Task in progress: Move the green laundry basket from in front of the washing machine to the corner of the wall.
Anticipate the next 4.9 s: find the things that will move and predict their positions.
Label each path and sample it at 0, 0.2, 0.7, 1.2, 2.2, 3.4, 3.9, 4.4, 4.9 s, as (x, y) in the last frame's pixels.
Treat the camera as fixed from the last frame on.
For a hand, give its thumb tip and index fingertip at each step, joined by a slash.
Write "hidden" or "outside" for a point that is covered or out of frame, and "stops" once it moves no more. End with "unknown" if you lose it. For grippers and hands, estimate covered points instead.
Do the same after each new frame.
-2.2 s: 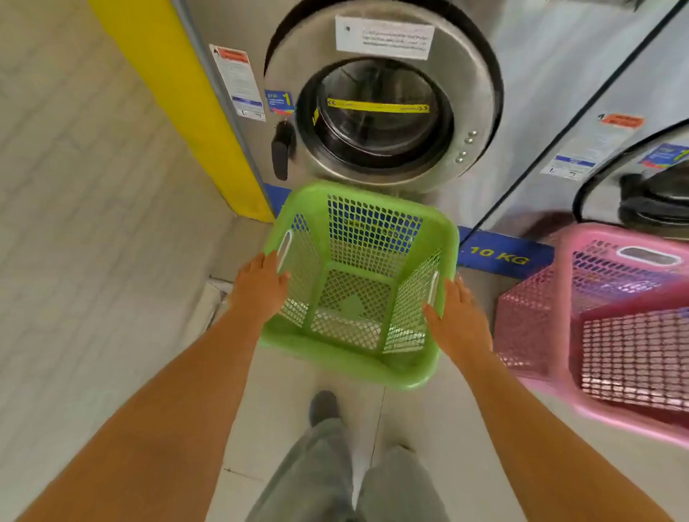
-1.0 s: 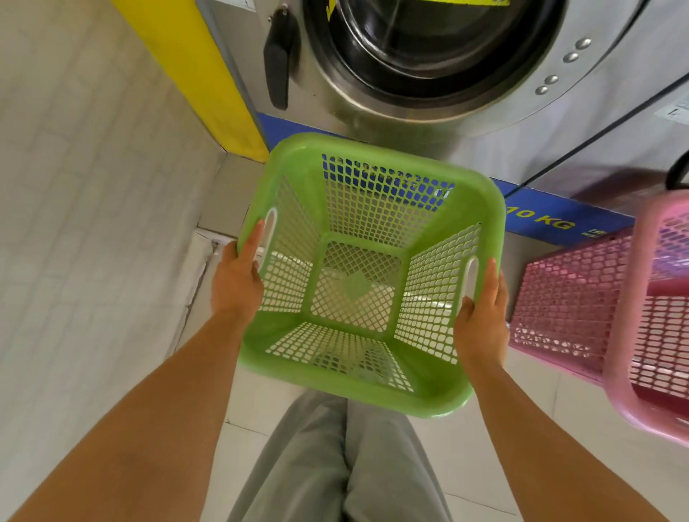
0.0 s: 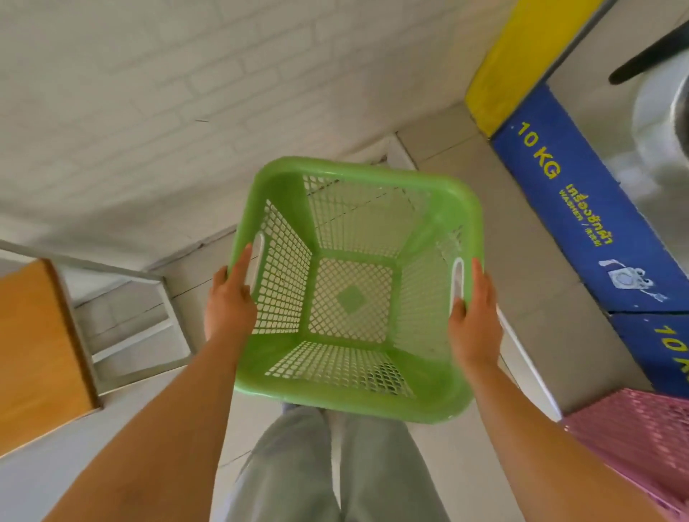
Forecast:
green laundry basket: (355, 288) (320, 295) (305, 297) (298, 293) stops
pink laundry basket: (635, 447) (635, 447) (635, 447) (635, 447) (635, 447) (675, 476) (663, 500) (515, 452) (490, 430)
left hand: (242, 290)/(247, 245) (207, 309)/(208, 266) (207, 322)/(207, 283) (233, 341)/(220, 307) outside/(579, 518) outside outside (476, 468)/(505, 430) (424, 431)/(447, 399)
right hand: (461, 300)/(479, 260) (411, 296)/(421, 259) (375, 295)/(381, 263) (375, 337)/(386, 304) outside outside outside outside outside/(632, 516)

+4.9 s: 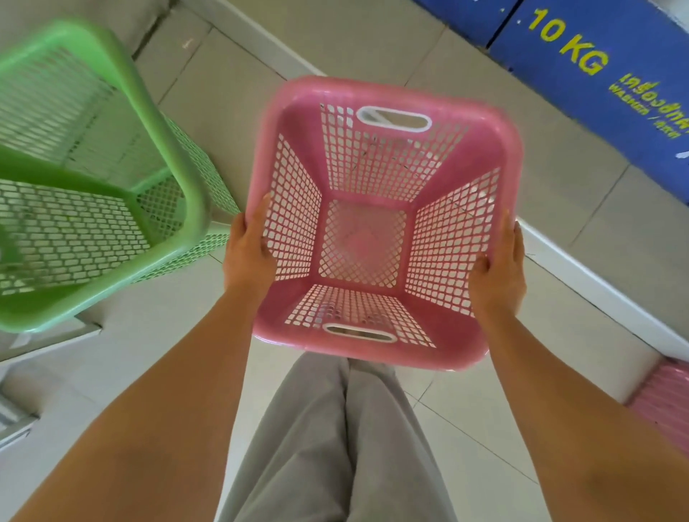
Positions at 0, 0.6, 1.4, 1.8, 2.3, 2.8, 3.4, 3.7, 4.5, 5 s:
green laundry basket: (102, 183) (102, 183) (102, 183) (113, 190) (103, 209) (39, 336) outside outside outside outside
left hand: (259, 246)/(265, 196) (269, 259)/(249, 223) outside outside outside outside outside outside outside outside
right hand: (486, 256)/(512, 211) (447, 256)/(472, 218) (158, 177)/(172, 136) (144, 144)/(142, 92) (145, 155)/(126, 98) (68, 275)/outside outside outside outside outside

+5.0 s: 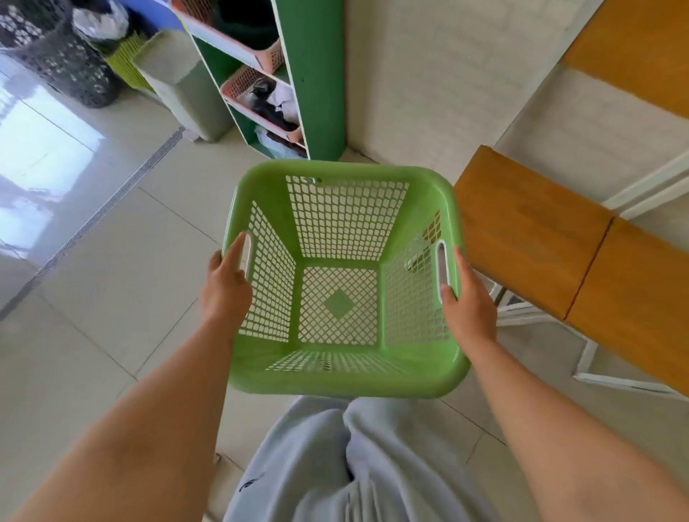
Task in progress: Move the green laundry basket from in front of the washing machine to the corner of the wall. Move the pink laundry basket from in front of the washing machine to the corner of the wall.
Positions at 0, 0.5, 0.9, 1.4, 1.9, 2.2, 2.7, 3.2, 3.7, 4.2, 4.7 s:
green laundry basket: (344, 282) (350, 170) (363, 148) (370, 146) stops
left hand: (237, 270)/(243, 228) (271, 148)/(283, 118) (301, 124)/(317, 102) (315, 126)/(330, 107) (323, 129)/(337, 106) (329, 133)/(331, 113) (352, 140)/(358, 129) (478, 248)/(489, 241) (656, 431)/(662, 419) outside outside
right hand: (443, 283)/(458, 244) (427, 201)/(446, 172) (428, 187)/(447, 166) (422, 184)/(439, 168) (420, 182)/(438, 166) (411, 178)/(430, 168) (421, 219)/(448, 217) (509, 398)/(535, 407) outside outside outside

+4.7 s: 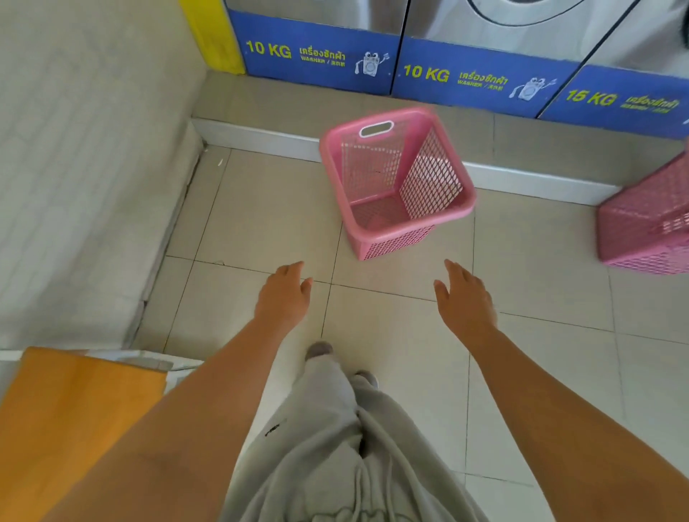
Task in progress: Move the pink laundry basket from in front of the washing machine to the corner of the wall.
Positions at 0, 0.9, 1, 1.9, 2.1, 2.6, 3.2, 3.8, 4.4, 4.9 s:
pink laundry basket: (395, 183) (390, 190) (390, 193) (385, 197) (376, 195) (346, 221) (322, 352) outside outside outside
left hand: (307, 277)/(298, 261) (350, 169)/(332, 160) (353, 174)/(335, 163) (333, 193)/(324, 171) (320, 198)/(308, 172) (306, 270)/(279, 251) (323, 503)/(281, 502) outside outside unknown
right hand: (440, 281)/(451, 261) (454, 158)/(459, 142) (453, 159)/(458, 142) (449, 150)/(449, 120) (447, 142)/(444, 106) (412, 130)/(392, 93) (336, 250)/(293, 232) outside outside outside

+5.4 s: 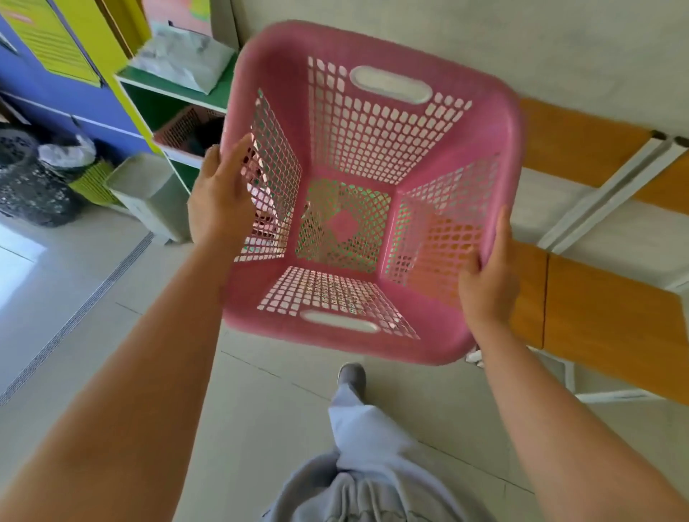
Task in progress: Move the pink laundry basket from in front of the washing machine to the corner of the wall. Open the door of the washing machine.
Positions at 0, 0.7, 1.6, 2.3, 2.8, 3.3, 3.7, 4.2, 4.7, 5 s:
pink laundry basket: (361, 199) (352, 174) (347, 219) (365, 212) (365, 212) (365, 212) hidden hidden hidden hidden
left hand: (235, 177)/(245, 135) (283, 150)/(295, 130) (297, 208)/(305, 192) (342, 200)/(344, 192) (459, 256)/(466, 247) (609, 357)/(615, 350) outside outside outside outside
right hand: (473, 248)/(510, 208) (416, 206)/(435, 180) (386, 253)/(398, 234) (407, 247)/(428, 244) (534, 379)/(561, 386) outside outside outside outside outside

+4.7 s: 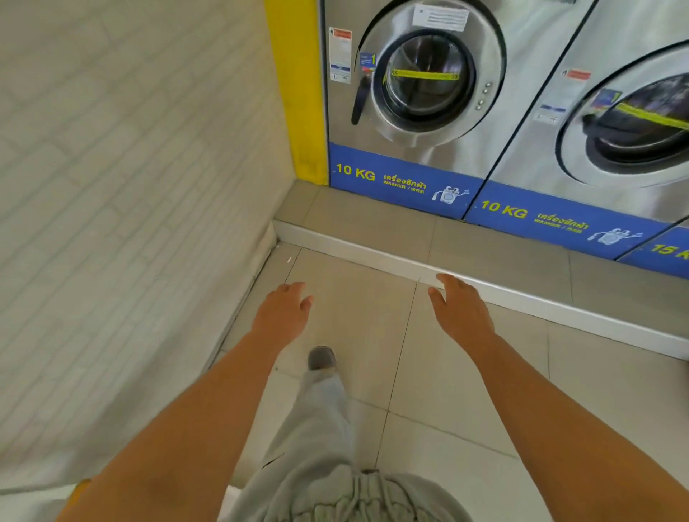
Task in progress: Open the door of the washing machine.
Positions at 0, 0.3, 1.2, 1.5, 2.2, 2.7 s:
round washing machine door: (425, 75) (425, 75) (428, 75) (431, 77) (430, 99) (464, 135)
left hand: (309, 288)/(303, 276) (312, 187)/(309, 187) (374, 48)/(366, 35) (382, 35)/(380, 19) (378, 65)/(387, 58) (442, 90)/(456, 72)
right hand: (433, 282)/(439, 270) (421, 193)/(428, 188) (431, 24)/(447, 3) (432, 21)/outside (435, 25)/(455, 16) (473, 67)/(494, 50)

